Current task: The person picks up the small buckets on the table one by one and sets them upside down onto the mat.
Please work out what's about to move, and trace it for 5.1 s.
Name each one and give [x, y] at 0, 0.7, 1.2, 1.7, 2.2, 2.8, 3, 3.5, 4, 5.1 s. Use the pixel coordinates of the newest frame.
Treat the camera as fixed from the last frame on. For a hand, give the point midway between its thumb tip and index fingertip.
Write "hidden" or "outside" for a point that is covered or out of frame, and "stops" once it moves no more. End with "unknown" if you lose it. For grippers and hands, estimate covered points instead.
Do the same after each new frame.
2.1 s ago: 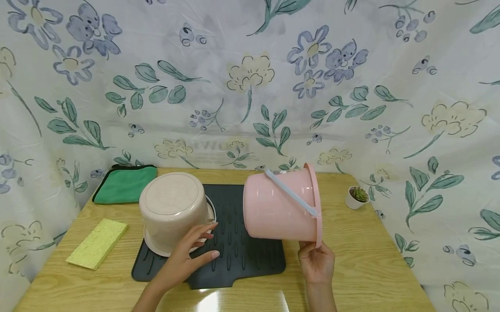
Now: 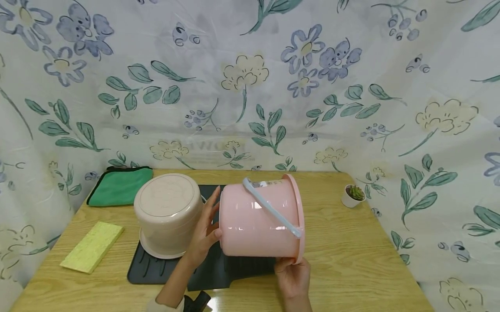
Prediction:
pink bucket with blue handle: [262, 219] [254, 222] [258, 221] [259, 219] [255, 215] [251, 216] [248, 215] [244, 213] stops
left hand: [215, 205] [214, 207] [218, 209] [221, 209] [224, 211] [235, 216] [236, 216] [238, 214] [243, 212] [253, 207]
right hand: [288, 251] [280, 256] [282, 253] [284, 251] [274, 243] [271, 246] [270, 250] [270, 250] [272, 252] [274, 255]

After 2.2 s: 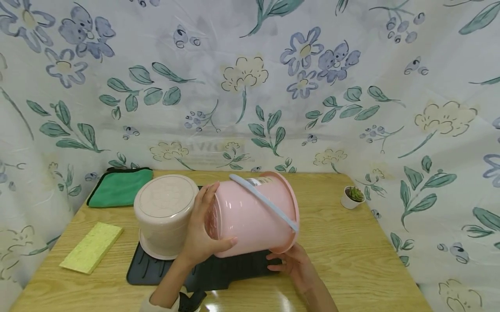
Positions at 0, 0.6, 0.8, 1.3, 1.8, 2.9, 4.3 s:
pink bucket with blue handle: [255, 216] [250, 216] [247, 215] [244, 214] [243, 213] [241, 213] hidden
left hand: [223, 211] [234, 217] [235, 216] [238, 214] [242, 213] [252, 208] unknown
right hand: [274, 244] [271, 247] [270, 251] [269, 251] [271, 253] [273, 256] unknown

